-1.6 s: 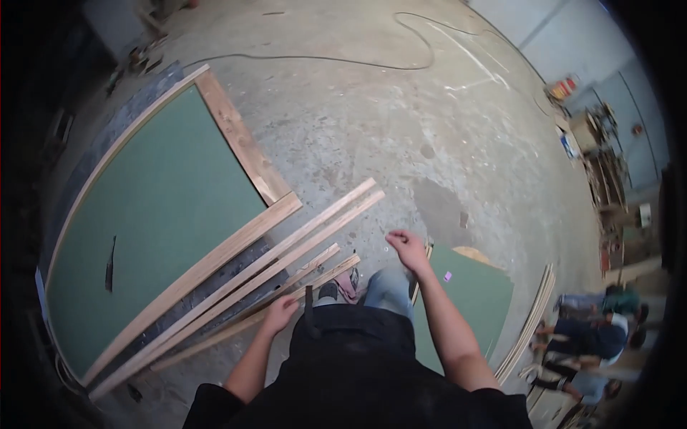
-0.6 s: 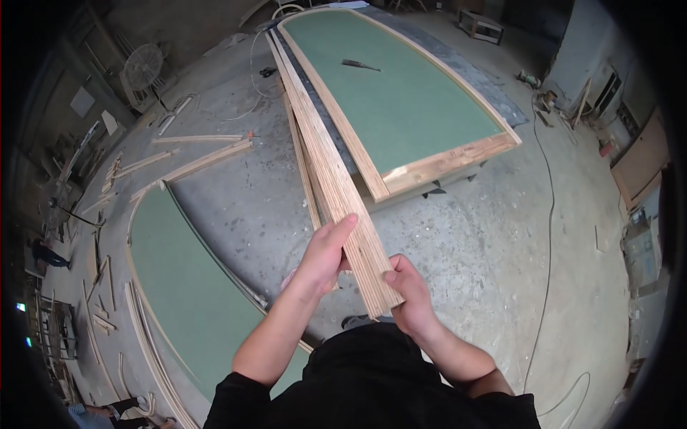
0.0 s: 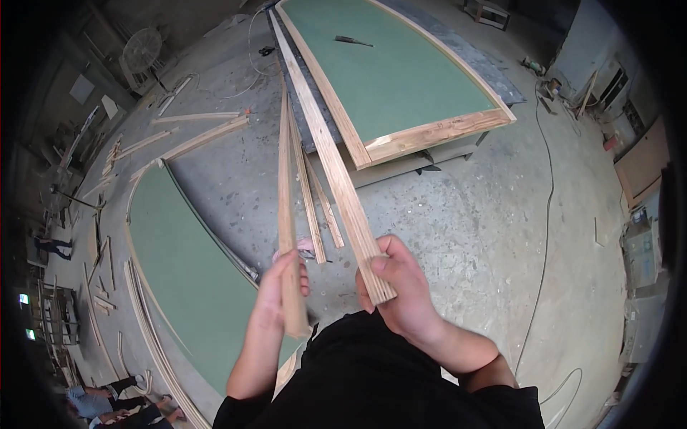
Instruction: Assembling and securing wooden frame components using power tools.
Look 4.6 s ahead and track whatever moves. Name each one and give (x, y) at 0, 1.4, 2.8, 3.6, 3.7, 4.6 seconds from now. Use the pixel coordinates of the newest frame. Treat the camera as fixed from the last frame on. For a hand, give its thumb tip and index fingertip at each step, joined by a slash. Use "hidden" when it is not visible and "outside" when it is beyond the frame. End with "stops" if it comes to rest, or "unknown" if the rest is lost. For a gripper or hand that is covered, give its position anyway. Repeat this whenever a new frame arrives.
long plywood strip with splintered end: (286, 204) (309, 188) (296, 108) (297, 121) stops
long plywood strip: (338, 177) (349, 165) (313, 117) (305, 115) (307, 116) (310, 131)
left hand: (294, 250)/(302, 259) (303, 181)/(321, 194) (308, 125)/(311, 131) (306, 131)/(309, 138) (306, 133)/(308, 139) (305, 142)/(305, 148)
right hand: (375, 256)/(368, 256) (364, 291)/(368, 272) (375, 348)/(379, 321) (373, 355)/(378, 325) (375, 354)/(380, 325) (353, 352)/(370, 328)

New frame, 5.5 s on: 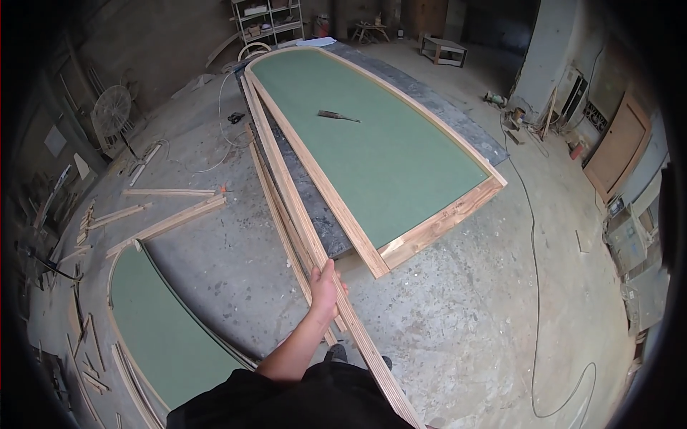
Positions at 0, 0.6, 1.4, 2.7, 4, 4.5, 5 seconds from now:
long plywood strip with splintered end: (309, 241) (308, 243) (309, 236) (405, 358) outside outside (437, 425)
long plywood strip: (319, 241) (316, 241) (332, 234) (431, 356) outside outside (497, 421)
left hand: (330, 260)/(330, 267) (326, 260)/(327, 267) (323, 252)/(328, 258) (429, 396)/(425, 372) outside/(448, 417) outside/(429, 417) outside/(446, 400)
right hand: outside/(412, 427) outside/(414, 426) (454, 423)/(440, 414) (451, 409)/(439, 392) outside outside outside

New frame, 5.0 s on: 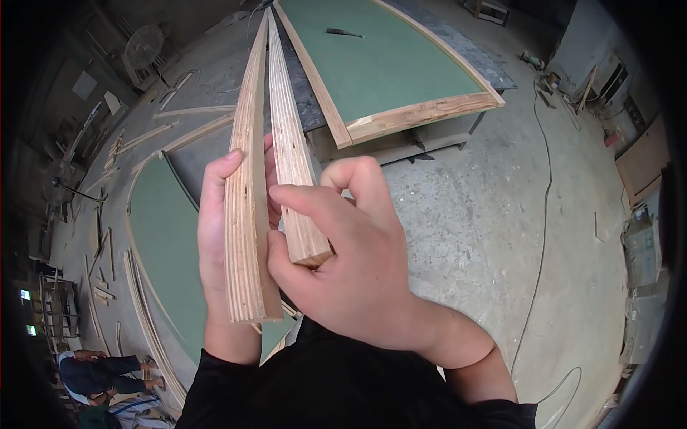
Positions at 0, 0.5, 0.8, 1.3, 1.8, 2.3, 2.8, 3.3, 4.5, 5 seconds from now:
long plywood strip with splintered end: (247, 150) (244, 155) (246, 155) (238, 153) (250, 159) (262, 157) (266, 163) (277, 161) (260, 161) (256, 152)
long plywood strip: (290, 139) (282, 139) (289, 142) (314, 116) (305, 131) (331, 123) (310, 140) (302, 151) (299, 153) (290, 144)
left hand: (229, 150)/(273, 139) (225, 147)/(269, 136) (223, 134)/(271, 130) (211, 133)/(252, 132) (226, 123)/(254, 123) (234, 118)/(255, 123) (240, 126)/(245, 112) (250, 133)/(258, 116) unknown
right hand: (284, 242)/(284, 198) (281, 240)/(285, 164) (292, 206)/(329, 133) (321, 157)/(318, 113) (303, 167)/(303, 122) (334, 149)/(317, 115) (295, 176)/(303, 127) (298, 190)/(281, 198) (297, 217)/(282, 198) (282, 218)/(279, 201)

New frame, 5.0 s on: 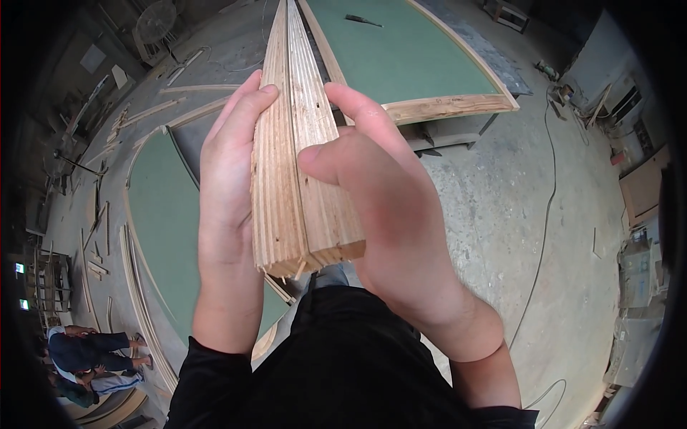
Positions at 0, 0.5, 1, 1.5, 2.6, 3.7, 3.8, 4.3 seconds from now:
long plywood strip with splintered end: (275, 123) (280, 126) (292, 131) (325, 130) (339, 110) (295, 28) (367, 99) (367, 99)
long plywood strip: (312, 118) (314, 126) (315, 129) (335, 128) (348, 107) (300, 26) (374, 97) (374, 97)
left hand: (265, 87)/(267, 78) (271, 106)/(271, 91) (295, 149)/(282, 125) (359, 233)/(346, 213) (232, 259)/(233, 256) (208, 123)/(209, 124) (201, 134)/(202, 135) (216, 100)/(216, 103)
right hand: (311, 191)/(310, 172) (313, 183)/(322, 120) (318, 223)/(338, 157) (357, 260)/(372, 233) (369, 247)/(390, 240) (291, 55)/(302, 48) (277, 37)/(285, 30) (264, 31)/(273, 27)

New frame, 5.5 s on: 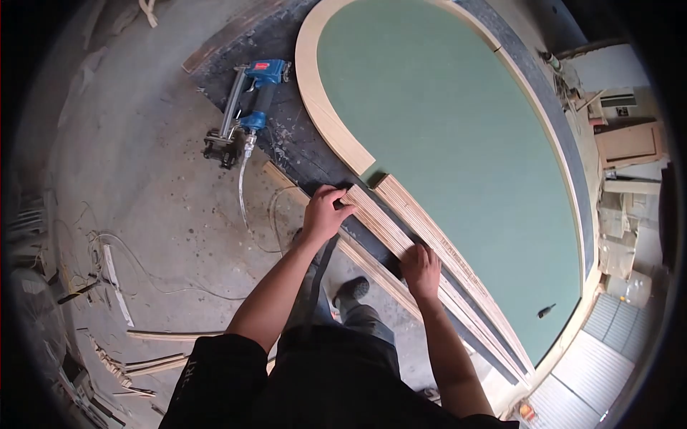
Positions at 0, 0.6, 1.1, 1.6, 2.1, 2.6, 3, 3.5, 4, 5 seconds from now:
long plywood strip with splintered end: (442, 290) (434, 293) (412, 275) (412, 275) (406, 278) (409, 284) (424, 299) (430, 307) stops
long plywood strip: (449, 282) (441, 287) (419, 269) (419, 269) (413, 272) (415, 277) (430, 292) (436, 299) stops
blue pneumatic nail gun: (253, 99) (253, 99) (245, 80) (424, 292) (476, 360) (441, 342) (413, 272) stops
left hand: (352, 207)/(344, 188) (334, 185)/(321, 174) (246, 108)/(229, 104) (383, 315)/(391, 302) (359, 240)/(378, 206) (363, 238)/(370, 211) (372, 240)/(377, 217) stops
right hand: (403, 264)/(418, 243) (401, 262)/(412, 246) (395, 286)/(413, 265) (406, 304)/(398, 294) (455, 363)/(453, 360) (422, 349)/(429, 339) (408, 291)/(414, 271) (415, 293)/(421, 278) (411, 290)/(416, 274) (412, 290)/(417, 274)

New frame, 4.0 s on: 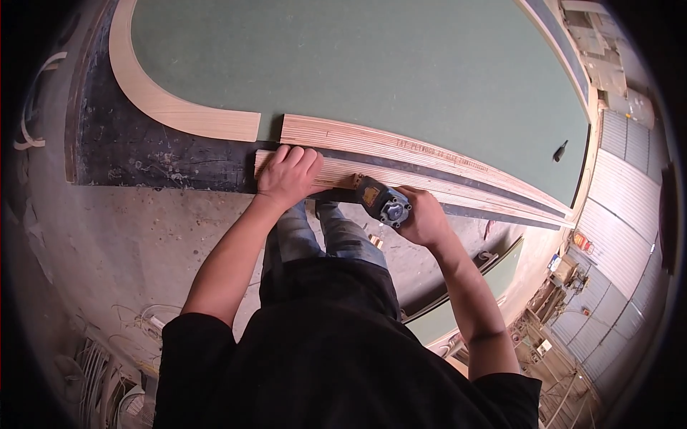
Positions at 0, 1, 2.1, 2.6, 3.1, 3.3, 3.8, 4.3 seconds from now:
long plywood strip with splintered end: (435, 197) (431, 196) (406, 182) (408, 184) (425, 189) (426, 186) (429, 190) (430, 191)
long plywood strip: (437, 186) (434, 185) (408, 173) (411, 175) (427, 179) (428, 177) (431, 181) (432, 182)
blue pneumatic nail gun: (383, 202) (385, 202) (475, 261) (471, 232) (457, 212) stops
left hand: (326, 183)/(314, 161) (323, 185)/(314, 158) (414, 199)/(419, 166) (412, 196)/(408, 174) (414, 194)/(413, 174) (415, 194)/(414, 175) (420, 187)/(432, 178) (422, 189)/(433, 180)
right hand: (392, 217)/(389, 196) (394, 216)/(390, 195) (467, 272)/(470, 258) (472, 241)/(470, 224) (462, 223)/(458, 206) stops

